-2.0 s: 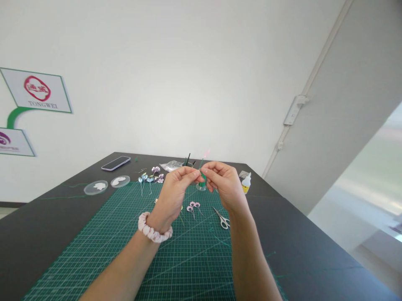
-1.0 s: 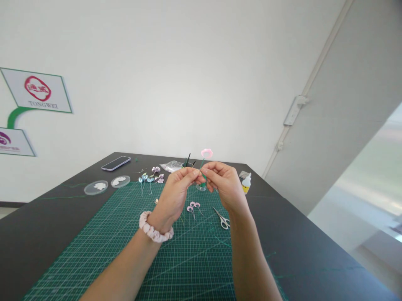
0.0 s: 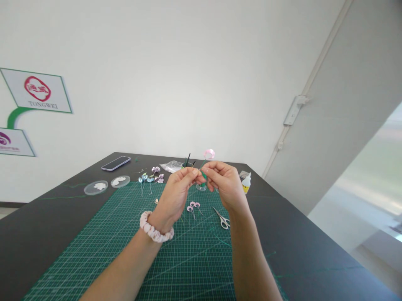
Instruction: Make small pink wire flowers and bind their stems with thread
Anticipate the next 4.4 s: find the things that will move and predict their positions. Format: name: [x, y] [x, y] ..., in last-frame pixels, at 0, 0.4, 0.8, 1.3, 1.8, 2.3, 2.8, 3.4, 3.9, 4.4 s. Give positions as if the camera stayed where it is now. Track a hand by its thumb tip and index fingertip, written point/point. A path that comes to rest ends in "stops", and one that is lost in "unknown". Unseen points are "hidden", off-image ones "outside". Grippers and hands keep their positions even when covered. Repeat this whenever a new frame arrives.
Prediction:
left hand: [201, 170]/[203, 178] [202, 169]/[203, 178] [201, 169]/[204, 181] [201, 168]/[204, 182] [199, 169]/[202, 182] [198, 169]/[200, 182] [202, 169]/[200, 186] [203, 170]/[200, 186] [199, 168]/[207, 181] [199, 175]/[199, 177]

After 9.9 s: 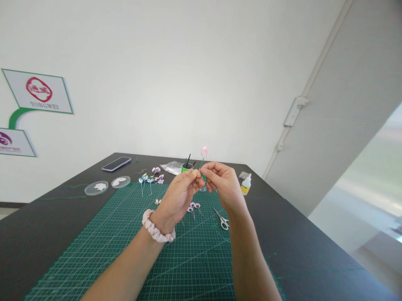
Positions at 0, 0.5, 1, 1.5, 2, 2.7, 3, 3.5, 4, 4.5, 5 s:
pink wire flower with green stem: [205, 155] [205, 155] [207, 155] [209, 156] [210, 159] [198, 163] [196, 163] stops
left hand: [202, 170]/[202, 183] [202, 170]/[201, 183] [203, 170]/[201, 186] [203, 170]/[201, 187] [198, 168]/[200, 171] [199, 172]/[196, 174] [202, 175]/[197, 178] stops
right hand: [200, 168]/[201, 173] [200, 168]/[201, 173] [200, 168]/[200, 173] [198, 168]/[200, 173] [198, 170]/[201, 176] [196, 177]/[195, 184] [197, 179]/[197, 185] [201, 182]/[201, 185] stops

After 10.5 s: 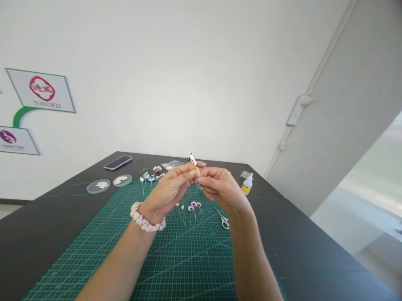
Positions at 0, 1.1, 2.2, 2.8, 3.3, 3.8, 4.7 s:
left hand: [199, 170]/[199, 181] [196, 169]/[194, 169] [199, 171]/[194, 180] [199, 172]/[196, 178] stops

